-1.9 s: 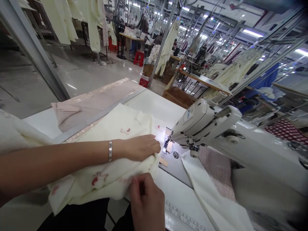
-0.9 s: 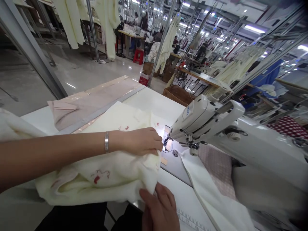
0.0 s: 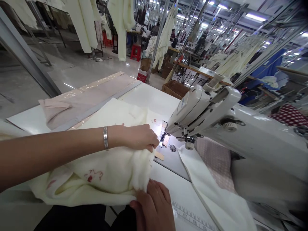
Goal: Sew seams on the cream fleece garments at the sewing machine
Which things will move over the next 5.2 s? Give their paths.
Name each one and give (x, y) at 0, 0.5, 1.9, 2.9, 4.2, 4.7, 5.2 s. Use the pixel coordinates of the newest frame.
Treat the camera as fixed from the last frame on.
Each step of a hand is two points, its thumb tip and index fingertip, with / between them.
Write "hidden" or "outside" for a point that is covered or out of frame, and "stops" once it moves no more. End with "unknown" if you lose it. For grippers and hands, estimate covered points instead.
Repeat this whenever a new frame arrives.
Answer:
cream fleece garment with pink prints: (103, 160) (99, 148) (111, 155) (103, 151) (102, 125) (105, 122) (106, 132)
left hand: (152, 149)/(148, 149) (149, 162)/(152, 158) (155, 149)/(159, 148) (127, 171)/(140, 164) (146, 156)/(152, 150) (154, 151)/(159, 145) (152, 135)/(151, 131)
right hand: (140, 198)/(135, 195) (142, 197)/(140, 194) (156, 171)/(150, 169) (104, 130)/(104, 118) (170, 143)/(171, 145) (174, 141)/(172, 143) (174, 144)/(173, 143)

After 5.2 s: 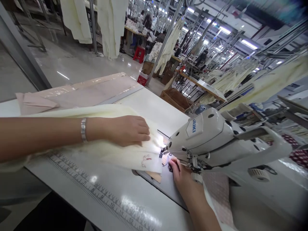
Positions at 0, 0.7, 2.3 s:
cream fleece garment with pink prints: (99, 146) (112, 191) (116, 180)
left hand: (152, 155)/(151, 148) (154, 175)/(154, 170) (158, 159)/(160, 148)
right hand: (174, 164)/(172, 160) (163, 187)/(165, 171) (178, 169)/(174, 160)

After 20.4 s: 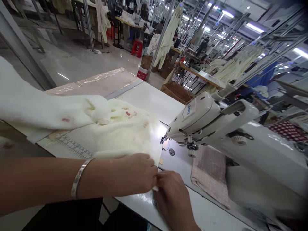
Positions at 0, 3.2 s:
cream fleece garment with pink prints: (113, 138) (79, 144)
left hand: (151, 179)/(150, 178) (127, 178)/(131, 182)
right hand: (164, 183)/(157, 186) (126, 208)/(145, 180)

